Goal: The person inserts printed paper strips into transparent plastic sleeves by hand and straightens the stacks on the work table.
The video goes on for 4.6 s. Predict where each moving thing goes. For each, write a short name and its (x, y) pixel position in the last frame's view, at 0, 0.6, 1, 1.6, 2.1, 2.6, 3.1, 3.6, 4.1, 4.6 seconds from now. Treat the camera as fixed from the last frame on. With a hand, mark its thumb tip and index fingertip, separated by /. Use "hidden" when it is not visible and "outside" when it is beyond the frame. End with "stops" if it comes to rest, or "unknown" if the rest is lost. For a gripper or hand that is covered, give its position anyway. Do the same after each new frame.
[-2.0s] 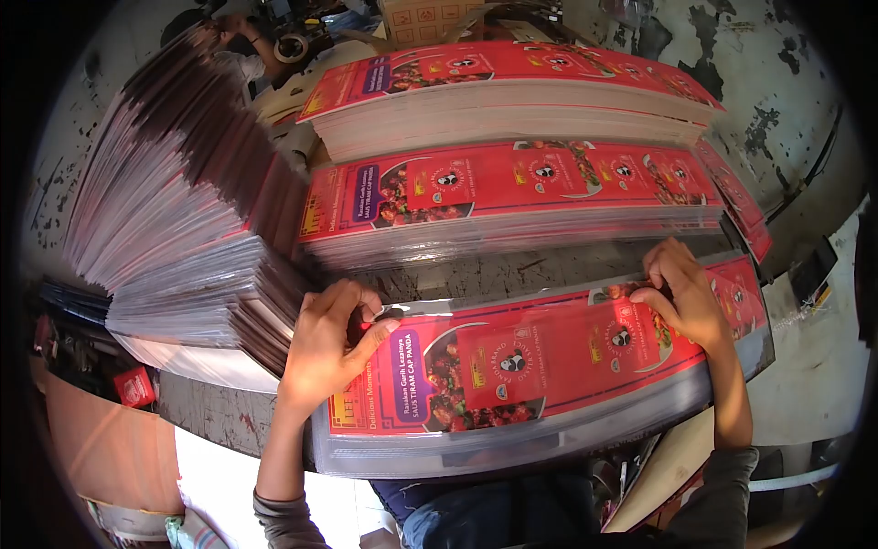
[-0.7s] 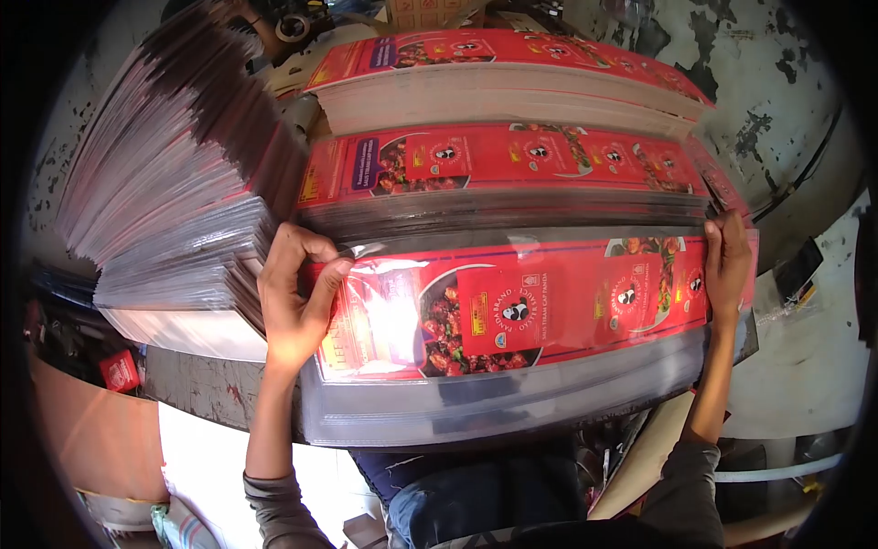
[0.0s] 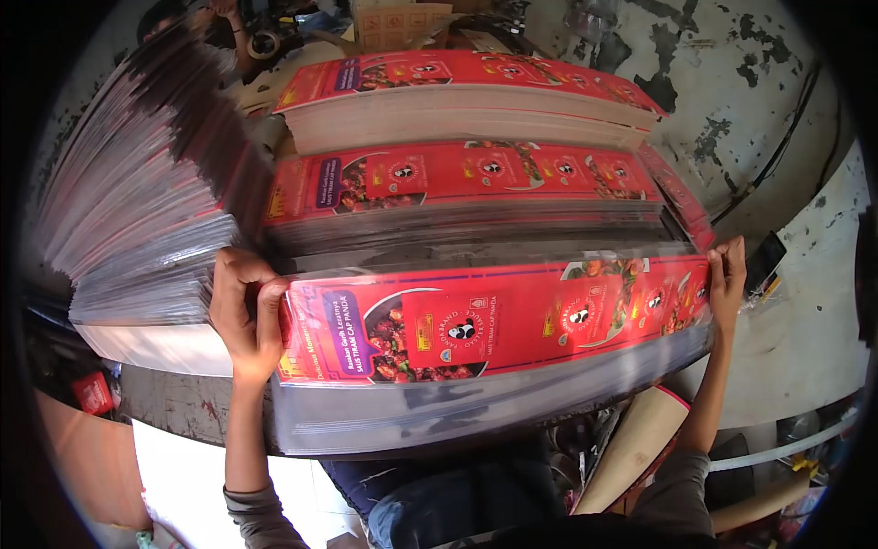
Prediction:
red printed strip in clear sleeve: (514, 316) (450, 170) stops
red printed paper strip: (466, 69) (466, 69) (457, 63) (458, 99) (489, 177) (521, 187) (524, 199) (522, 201) stops
left hand: (279, 275)/(269, 280) (354, 213)/(359, 159) (340, 222)/(360, 183) (297, 200)/(296, 159) (288, 222)/(305, 189) (308, 257)/(317, 196) (231, 232)/(309, 188) (272, 228)/(296, 194) (272, 221)/(293, 199) (272, 220)/(291, 201)
right hand: (712, 249)/(719, 255) (609, 129)/(618, 121) (588, 102)/(599, 91) (555, 142)/(545, 110) (548, 202)/(569, 142) (588, 195)/(619, 146) (591, 198)/(624, 153) (584, 203)/(621, 159) (584, 204)/(611, 157) (581, 205)/(610, 158)

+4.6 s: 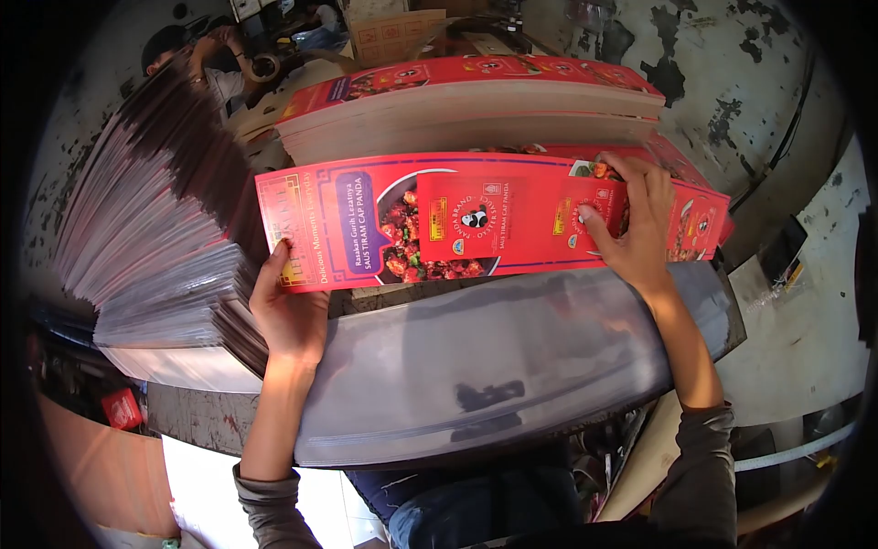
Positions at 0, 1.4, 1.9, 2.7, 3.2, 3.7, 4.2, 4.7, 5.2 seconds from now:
red printed paper strip: (524, 214) (506, 215) (366, 74) (97, 129) (253, 197) (495, 228) (521, 214) (496, 215) (501, 212)
clear plastic sleeve: (510, 354) (510, 354) (508, 346) (511, 346) (507, 340) (491, 326) (496, 331) (488, 290) (496, 291)
left hand: (274, 248)/(290, 229) (426, 359)/(427, 320) (424, 345)/(416, 329) (430, 366)/(437, 349) (425, 350)/(420, 332) (391, 343)/(359, 313) (382, 367)/(371, 345) (310, 239)/(304, 230) (327, 249)/(340, 245)
right hand: (584, 208)/(609, 156) (590, 202)/(610, 187) (491, 45)/(529, 49) (119, 93)/(192, 86) (302, 154)/(355, 155) (570, 195)/(590, 188) (593, 183)/(614, 186) (568, 195)/(606, 182) (578, 185)/(614, 173)

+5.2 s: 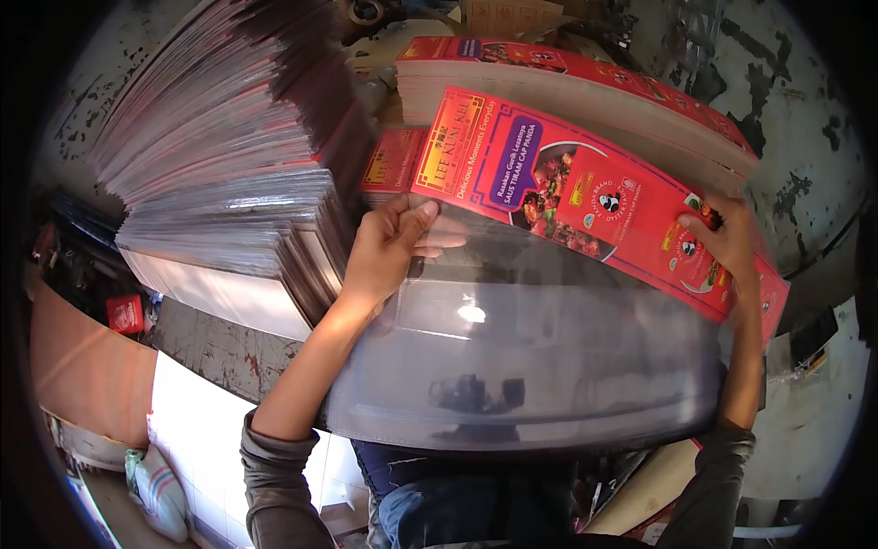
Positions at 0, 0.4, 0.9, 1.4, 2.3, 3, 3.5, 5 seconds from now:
red printed paper strip: (645, 222) (647, 221) (632, 229) (645, 212) (657, 224) (663, 227) (660, 226) (655, 224)
left hand: (433, 203)/(441, 204) (427, 200)/(443, 197) (438, 194)/(454, 200) (421, 196)/(438, 213) (424, 198)/(445, 211) (424, 196)/(445, 212) (424, 198)/(444, 215) (418, 192)/(445, 212)
right hand: (680, 218)/(712, 217) (681, 216)/(708, 213) (601, 169)/(628, 177) (597, 146)/(632, 151) (621, 160)/(652, 163) (621, 157)/(653, 160) (621, 156)/(651, 162) (620, 158)/(659, 166)

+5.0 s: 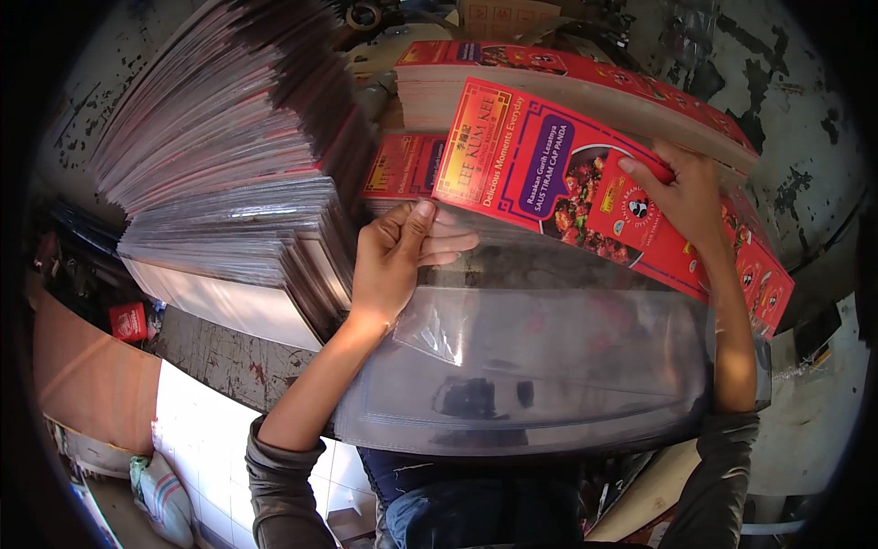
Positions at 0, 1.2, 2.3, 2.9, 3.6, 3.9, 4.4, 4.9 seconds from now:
red printed paper strip: (661, 226) (657, 239) (626, 250) (613, 257) (590, 316) (587, 304) (590, 307) (592, 329)
clear plastic sleeve: (583, 299) (581, 299) (610, 336) (600, 332) (585, 374) (581, 360) (587, 347) (590, 355)
left hand: (423, 199)/(451, 218) (426, 198)/(451, 212) (408, 209)/(423, 205) (414, 210)/(426, 215) (424, 323)/(420, 255) (438, 305)/(438, 248) (440, 309)/(440, 252) (435, 299)/(424, 258)
right hand: (625, 160)/(664, 168) (623, 174)/(660, 177) (776, 249)/(774, 233) (759, 277)/(766, 259) (747, 310)/(756, 277) (740, 307)/(750, 280) (724, 303)/(731, 275) (726, 303)/(741, 290)

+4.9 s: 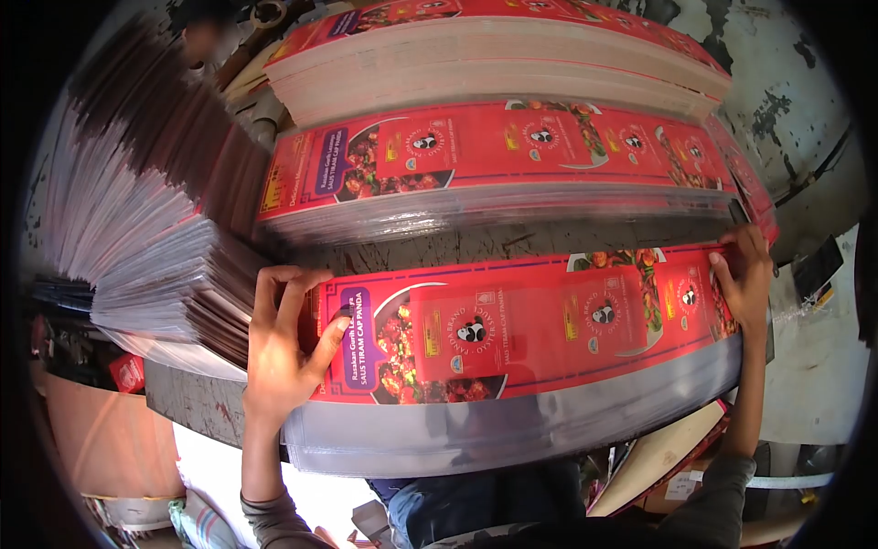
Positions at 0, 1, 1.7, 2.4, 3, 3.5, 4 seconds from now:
red printed paper strip: (535, 323) (539, 351) (539, 346) (541, 356) stops
left hand: (343, 320)/(322, 277) (371, 368)/(345, 305) (376, 370)/(349, 302) (371, 358)/(358, 315) (377, 362)/(343, 307) (379, 374)/(344, 327) (372, 355)/(324, 329)
right hand: (712, 257)/(728, 239) (716, 260)/(738, 265) (705, 255)/(733, 263) (722, 254)/(733, 265) (722, 255)/(732, 264) (713, 261)/(730, 268) (702, 276)/(732, 275)

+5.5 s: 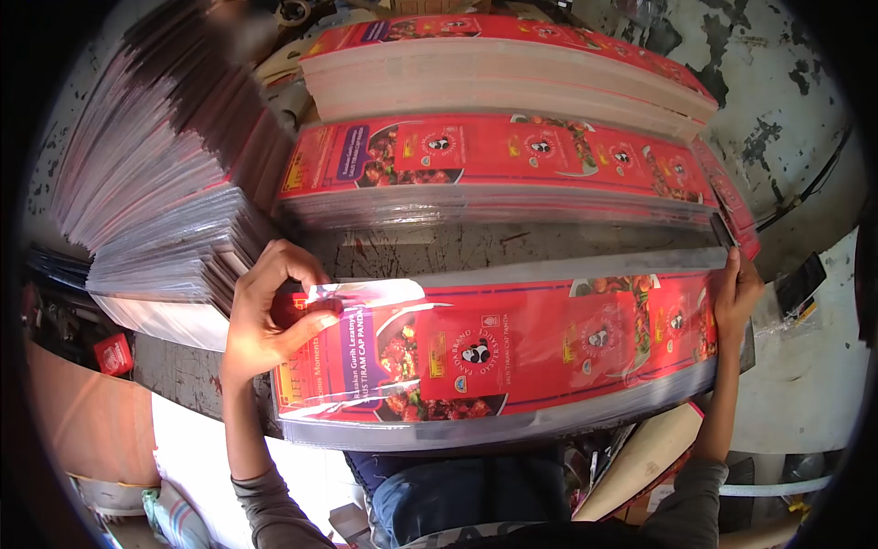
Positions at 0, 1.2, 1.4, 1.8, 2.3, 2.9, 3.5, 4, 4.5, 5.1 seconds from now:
left hand: (340, 327)/(309, 296) (342, 295)/(323, 291) (341, 294)/(323, 290) (342, 291)/(325, 288) (337, 282)/(320, 284) (344, 283)/(323, 284) stops
right hand: (733, 250)/(732, 274) (706, 265)/(705, 270) (707, 262)/(704, 268) (707, 258)/(706, 267) (700, 253)/(705, 267) stops

